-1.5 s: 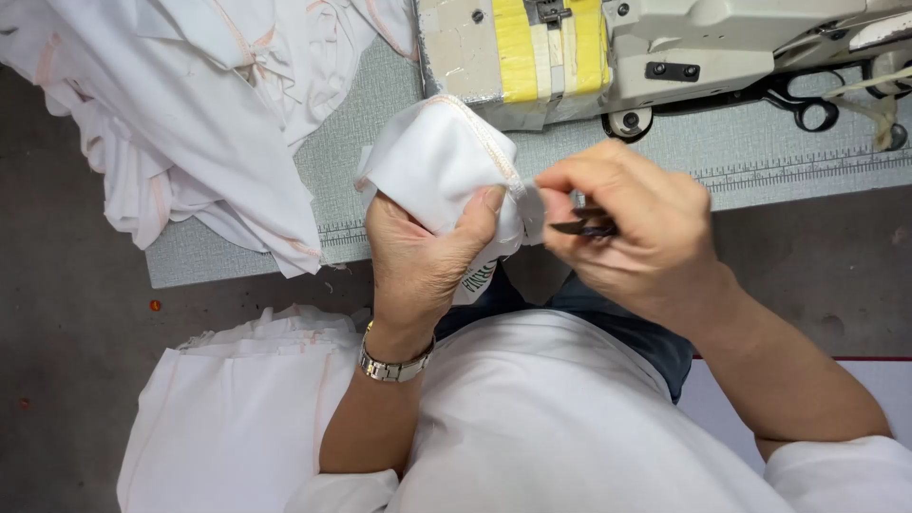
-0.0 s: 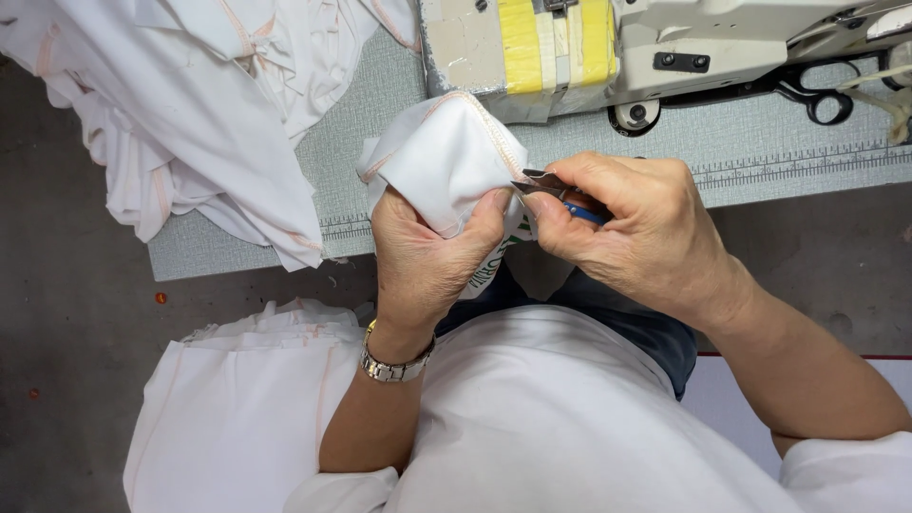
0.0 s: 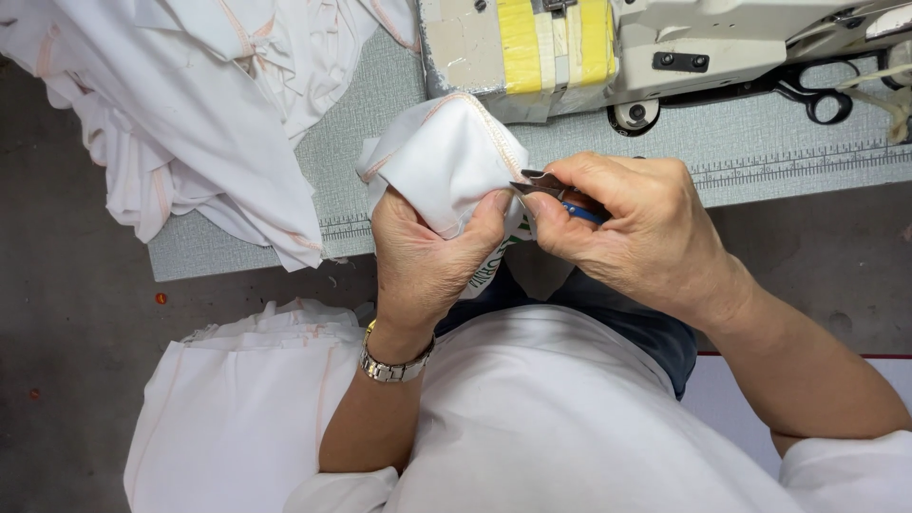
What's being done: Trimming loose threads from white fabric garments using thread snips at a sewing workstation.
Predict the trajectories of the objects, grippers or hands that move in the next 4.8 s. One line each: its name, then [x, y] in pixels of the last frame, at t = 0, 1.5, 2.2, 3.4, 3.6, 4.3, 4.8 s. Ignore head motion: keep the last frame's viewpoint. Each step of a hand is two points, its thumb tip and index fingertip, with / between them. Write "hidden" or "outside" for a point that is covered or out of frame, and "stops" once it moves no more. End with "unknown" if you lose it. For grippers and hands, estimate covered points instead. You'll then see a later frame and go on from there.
white garment with green print: [449, 168] [453, 174] [514, 203] [471, 225] [473, 229] [481, 196] [461, 206]
black thread snips with blue grip: [563, 195] hidden [613, 114] [579, 235] [557, 246] [646, 123] [532, 199]
left hand: [504, 193]/[460, 135] [467, 196]/[476, 139] [517, 240]/[512, 228] [480, 173]/[438, 255] [485, 172]/[451, 250] [452, 152]/[427, 234] [440, 154]/[426, 238]
right hand: [542, 198]/[550, 191] [514, 219]/[512, 157] [552, 135]/[548, 163] [533, 199]/[535, 197] [542, 203]/[536, 215] [624, 162]/[603, 124] [504, 203]/[492, 174]

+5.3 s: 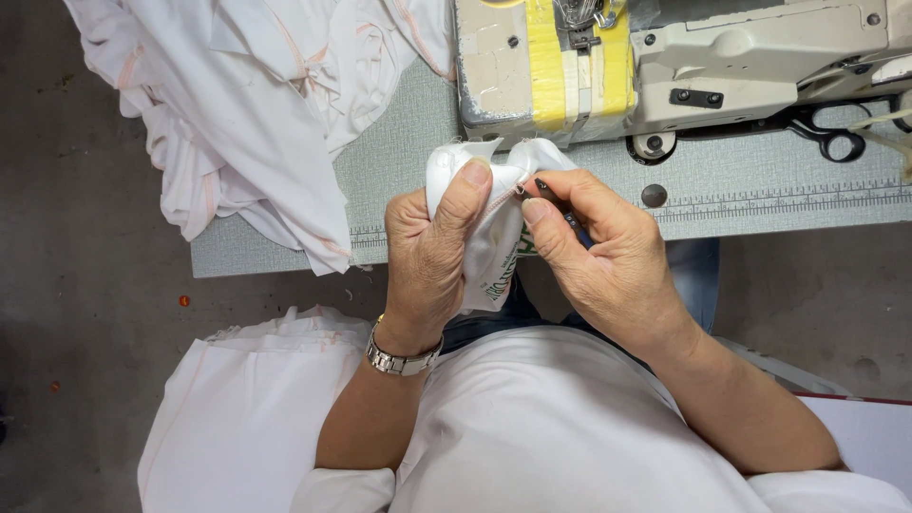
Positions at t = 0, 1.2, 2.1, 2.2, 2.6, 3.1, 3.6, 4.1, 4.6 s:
white garment with green print: [493, 217] [501, 193] [499, 213] [500, 214] [500, 212] [502, 214] [509, 204] [507, 210] [503, 211]
black thread snips with blue grip: [560, 211] [536, 206] [559, 227] [557, 223] [565, 222] [566, 222] [564, 230] [570, 191] [565, 240]
left hand: [480, 170]/[465, 245] [524, 206]/[513, 205] [506, 201]/[504, 203] [505, 203]/[505, 205] [497, 186]/[505, 184] [504, 192]/[510, 189] [518, 214]/[506, 238] [512, 216]/[488, 255] [523, 228]/[468, 278]
right hand: [532, 211]/[522, 189] [538, 214]/[530, 247] [526, 225]/[523, 232] [526, 226]/[529, 235] [538, 227]/[534, 205] [533, 224]/[530, 206] [535, 229]/[532, 241] [565, 201]/[549, 232] [550, 221]/[552, 228]

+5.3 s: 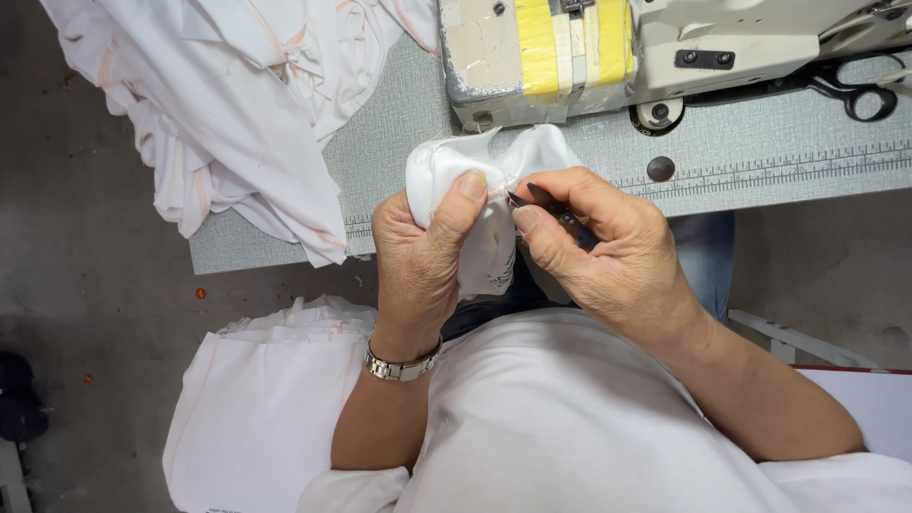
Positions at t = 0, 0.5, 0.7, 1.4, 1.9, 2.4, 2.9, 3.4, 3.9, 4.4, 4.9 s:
black thread snips with blue grip: [559, 214] [573, 207] [570, 221] [560, 268] [569, 231] [556, 231] [557, 239] [572, 154] [549, 187] stops
left hand: [476, 181]/[482, 204] [490, 185]/[489, 203] [467, 179]/[461, 215] [485, 183]/[477, 227] [496, 190]/[488, 229] [482, 190]/[468, 250] [470, 179]/[480, 240] [433, 113]/[468, 142] [463, 137]/[448, 209] [442, 124]/[465, 174] [448, 127]/[464, 179]
right hand: [522, 221]/[518, 199] [527, 194]/[524, 199] [570, 183]/[573, 208] [512, 266]/[531, 296] [554, 215]/[546, 212] [544, 197]/[535, 207] [522, 209]/[518, 200] [558, 183]/[556, 156] [517, 189]/[522, 218] [516, 192]/[502, 173] [516, 194]/[503, 171]

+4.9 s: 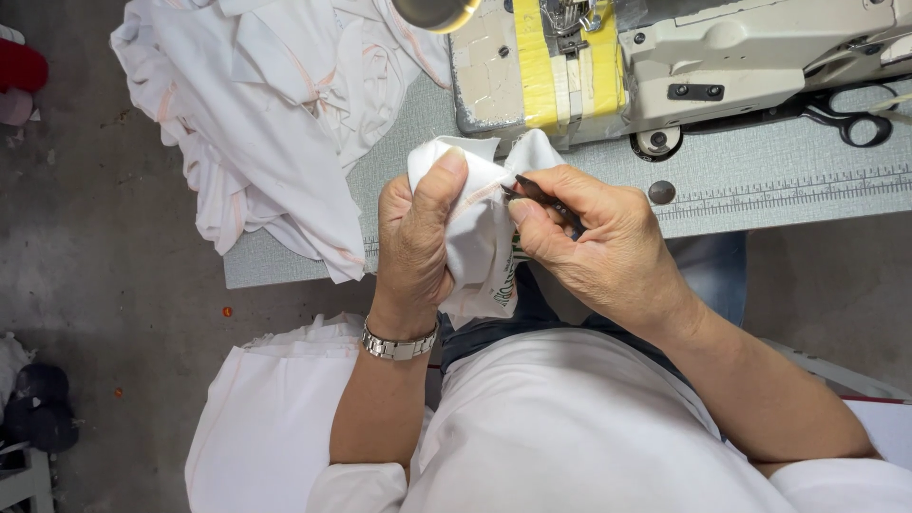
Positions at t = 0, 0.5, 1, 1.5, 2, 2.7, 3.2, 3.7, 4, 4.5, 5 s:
white garment with green print: [482, 221] [486, 209] [491, 210] [501, 224] [440, 211] [465, 216] [474, 217] [488, 218] [471, 294] [463, 230] [496, 239]
black thread snips with blue grip: [549, 205] [547, 219] [558, 230] [669, 216] [532, 146] [598, 256] [552, 247] [695, 227] [540, 230] [604, 186] [675, 214]
left hand: [456, 154]/[470, 199] [492, 197]/[493, 191] [491, 192]/[493, 202] [478, 214]/[468, 247] [267, 149]/[259, 159] [475, 200]/[473, 172] [505, 209]/[513, 184] [503, 209]/[476, 193] [482, 322]/[450, 329] [406, 204]/[409, 194] [352, 155]/[352, 156]
right hand: [517, 213]/[506, 193] [516, 226]/[514, 230] [519, 222]/[524, 253] [602, 202]/[598, 207] [481, 154]/[473, 150] [549, 235]/[533, 229] [549, 200]/[530, 197] [603, 218]/[587, 225] [488, 288]/[444, 219] [535, 187]/[550, 217] [608, 247]/[607, 249]

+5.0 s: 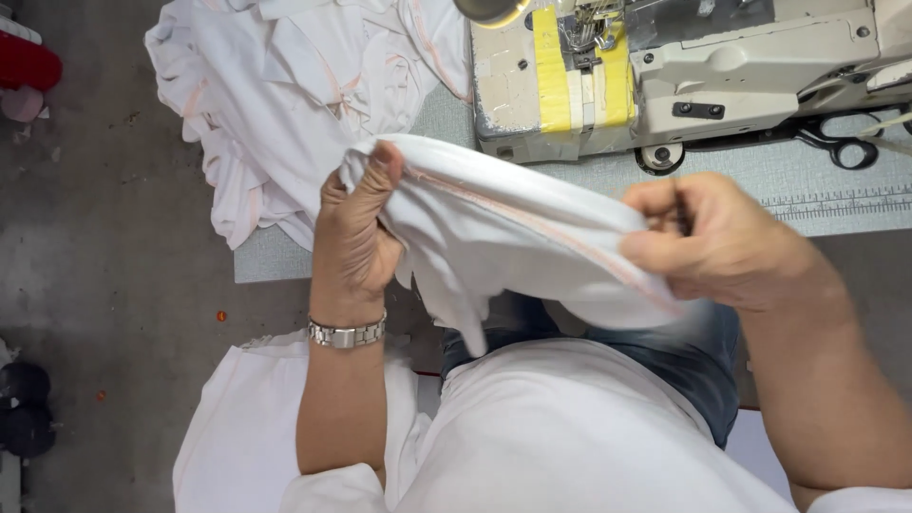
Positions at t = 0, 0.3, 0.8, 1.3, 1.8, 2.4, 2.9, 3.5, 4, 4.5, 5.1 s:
white garment with green print: [513, 235] [525, 221] [521, 200] [513, 214] [523, 198] [519, 212] [512, 209] [506, 222] [510, 208] [502, 204] [504, 200]
black thread snips with blue grip: [681, 218] [705, 229] [547, 257] [642, 205] [542, 225] [577, 196] [559, 246] [564, 205] [533, 240] [556, 239] [525, 246]
left hand: [383, 150]/[383, 151] [471, 165]/[471, 188] [510, 204]/[463, 257] [474, 185]/[471, 216] [485, 196]/[494, 184] [472, 195]/[484, 184] [488, 209]/[477, 257] [472, 196]/[495, 191] [482, 202]/[480, 214] [483, 204]/[465, 254] [476, 211]/[472, 202]
right hand: [617, 247]/[616, 250] [653, 189]/[649, 190] [543, 218]/[526, 213] [582, 200]/[579, 205] [519, 230]/[513, 233] [558, 204]/[556, 228] [531, 230]/[537, 228] [550, 226]/[549, 222] [507, 244]/[521, 266] [511, 228]/[516, 219] [512, 259]/[512, 228]

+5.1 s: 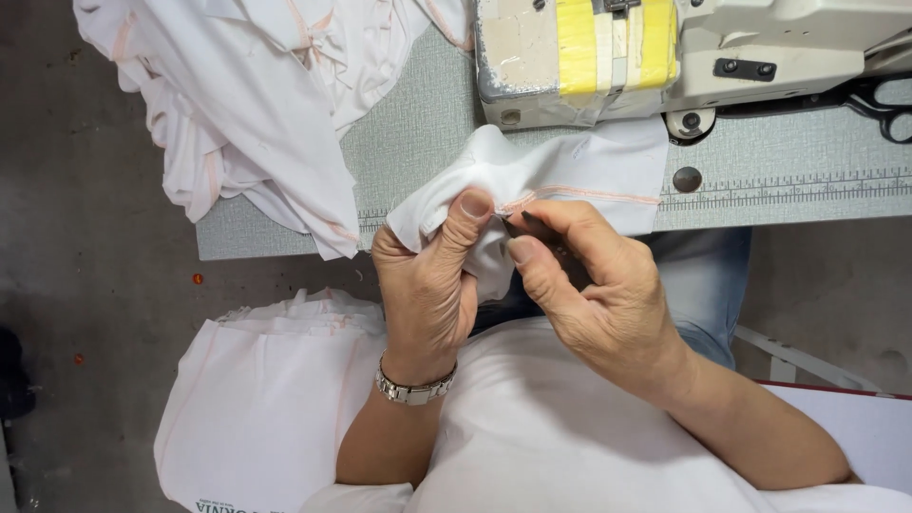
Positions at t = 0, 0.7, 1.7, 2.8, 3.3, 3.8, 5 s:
white garment with green print: [516, 182] [524, 184] [510, 206] [407, 203] [567, 269] [477, 166] [531, 189]
black thread snips with blue grip: [539, 238] [560, 245] [643, 229] [535, 230] [825, 166] [752, 63] [719, 113]
left hand: [480, 196]/[475, 184] [502, 209]/[487, 225] [472, 204]/[463, 190] [430, 267]/[411, 238] [489, 272]/[483, 270] [345, 57]/[340, 17] [536, 148]/[530, 96]
right hand: [522, 253]/[523, 215] [528, 244]/[534, 226] [593, 212]/[590, 214] [442, 284]/[418, 258] [711, 187]/[676, 211] [670, 41]/[653, 86] [626, 80]/[588, 91]

